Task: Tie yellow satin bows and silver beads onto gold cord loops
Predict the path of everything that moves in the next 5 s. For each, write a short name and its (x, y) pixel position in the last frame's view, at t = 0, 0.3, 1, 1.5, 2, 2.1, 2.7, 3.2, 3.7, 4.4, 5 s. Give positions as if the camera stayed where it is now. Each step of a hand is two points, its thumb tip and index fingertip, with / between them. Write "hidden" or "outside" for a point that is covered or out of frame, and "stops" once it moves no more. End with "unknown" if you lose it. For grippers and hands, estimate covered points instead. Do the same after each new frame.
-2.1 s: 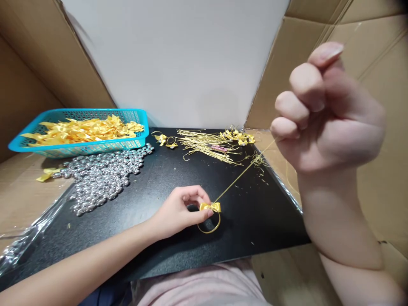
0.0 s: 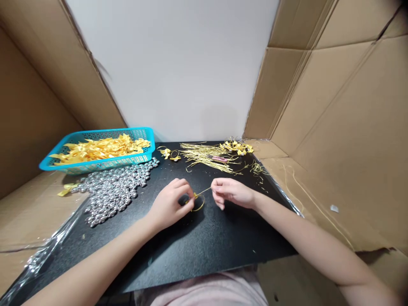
yellow satin bow with gold cord loop: (194, 198) (197, 224) (193, 201) (202, 209) (199, 207) (199, 208) (198, 210) (202, 204) (201, 208) (202, 204) (202, 204)
left hand: (193, 198)/(191, 203) (197, 223)/(196, 228) (201, 199)/(204, 196) (205, 199)/(208, 208) (202, 200)/(204, 210) (202, 199)/(205, 210) (203, 201)/(204, 211) (204, 199)/(206, 207) (205, 200)/(205, 209) (203, 201)/(202, 212) (202, 199)/(205, 203)
right hand: (212, 189)/(218, 193) (214, 182)/(218, 188) (209, 199)/(208, 203) (217, 183)/(215, 182) (220, 186)/(215, 194) (214, 192)/(210, 200) (203, 202)/(204, 202) (210, 193)/(211, 198) (205, 195)/(203, 195) (214, 205)/(218, 206) (220, 198)/(228, 199)

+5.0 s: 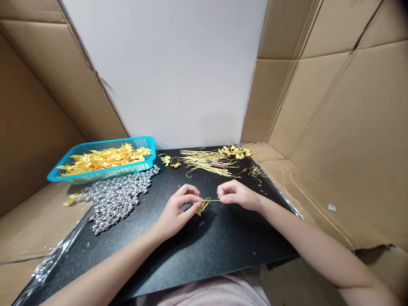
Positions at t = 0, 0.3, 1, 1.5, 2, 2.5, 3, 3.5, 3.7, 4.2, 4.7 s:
left hand: (202, 203)/(205, 207) (204, 212)/(204, 214) (202, 208)/(201, 209) (207, 206)/(207, 201) (200, 207)/(210, 194) (201, 196)/(206, 197) (204, 203)/(203, 197) (206, 206)/(205, 198) (206, 206)/(207, 198) (205, 206)/(209, 199) (207, 210)/(211, 202)
right hand: (218, 201)/(227, 202) (216, 203)/(228, 202) (218, 200)/(229, 199) (219, 194)/(231, 194) (221, 185)/(229, 189) (225, 187)/(233, 190) (226, 186)/(233, 188) (226, 175)/(232, 179) (212, 185)/(221, 189) (190, 174)/(202, 176) (196, 157)/(207, 162)

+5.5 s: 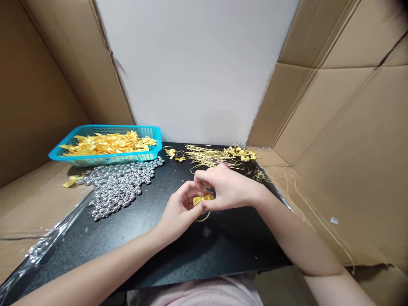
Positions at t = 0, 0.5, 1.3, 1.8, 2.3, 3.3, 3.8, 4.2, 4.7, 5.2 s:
yellow satin bow with gold cord loop: (203, 201) (202, 200) (203, 202) (199, 199) (200, 199) (197, 192) stops
left hand: (209, 203)/(203, 194) (209, 202)/(203, 189) (209, 201)/(202, 188) (205, 198)/(199, 187) (206, 198)/(200, 186) (200, 192)/(195, 186) (198, 190)/(194, 190) (198, 192)/(203, 194) (203, 192)/(204, 188) (205, 192)/(203, 189)
right hand: (204, 205)/(203, 193) (205, 198)/(203, 189) (227, 185)/(226, 184) (207, 197)/(208, 192) (207, 193)/(206, 197) (203, 192)/(203, 194) (205, 189)/(204, 191) (205, 188)/(203, 191) (204, 188)/(203, 191) (205, 184)/(205, 188)

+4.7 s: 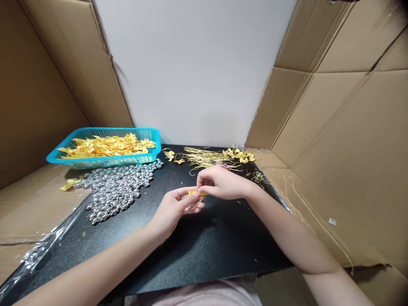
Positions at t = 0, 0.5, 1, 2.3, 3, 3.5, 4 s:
right hand: (203, 190)/(202, 193) (204, 186)/(204, 190) (204, 186)/(206, 190) (211, 193)/(211, 199) (207, 190)/(210, 195) (203, 196)/(213, 202) (203, 201)/(213, 205)

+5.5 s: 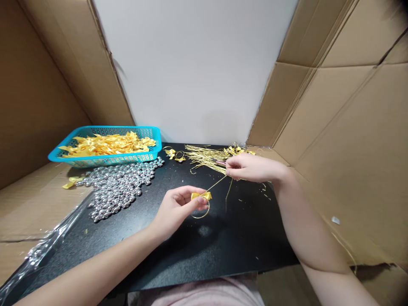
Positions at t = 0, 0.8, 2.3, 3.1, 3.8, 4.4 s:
yellow satin bow with gold cord loop: (201, 197) (201, 196) (199, 197) (198, 198) (197, 195) (167, 173)
left hand: (207, 198)/(206, 196) (206, 197)/(200, 195) (205, 196)/(203, 196) (202, 197)/(201, 197) (203, 195)/(199, 200) (172, 175)/(170, 175)
right hand: (230, 173)/(239, 176) (205, 192)/(198, 192) (220, 177)/(229, 183) (209, 176)/(222, 183) (204, 193)/(216, 196) (221, 165)/(229, 168)

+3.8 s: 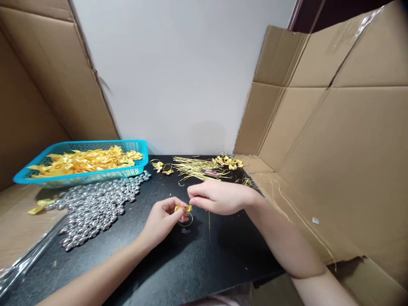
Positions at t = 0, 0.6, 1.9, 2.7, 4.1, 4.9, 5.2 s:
yellow satin bow with gold cord loop: (184, 209) (154, 188) (181, 206) (189, 209) (191, 208) (184, 203) (179, 199)
pink thread snips: (212, 173) (213, 172) (195, 212) (203, 218) (205, 219) (217, 213) (220, 176)
left hand: (191, 208)/(187, 214) (159, 189)/(157, 190) (184, 207)/(181, 203) (186, 214)/(183, 214) (185, 215)/(183, 217) (187, 205)/(183, 203) (182, 201)/(181, 202)
right hand: (190, 206)/(202, 208) (210, 176)/(217, 178) (198, 211)/(196, 221) (203, 225)/(200, 227) (203, 225)/(200, 228) (216, 218)/(216, 214) (217, 178)/(218, 180)

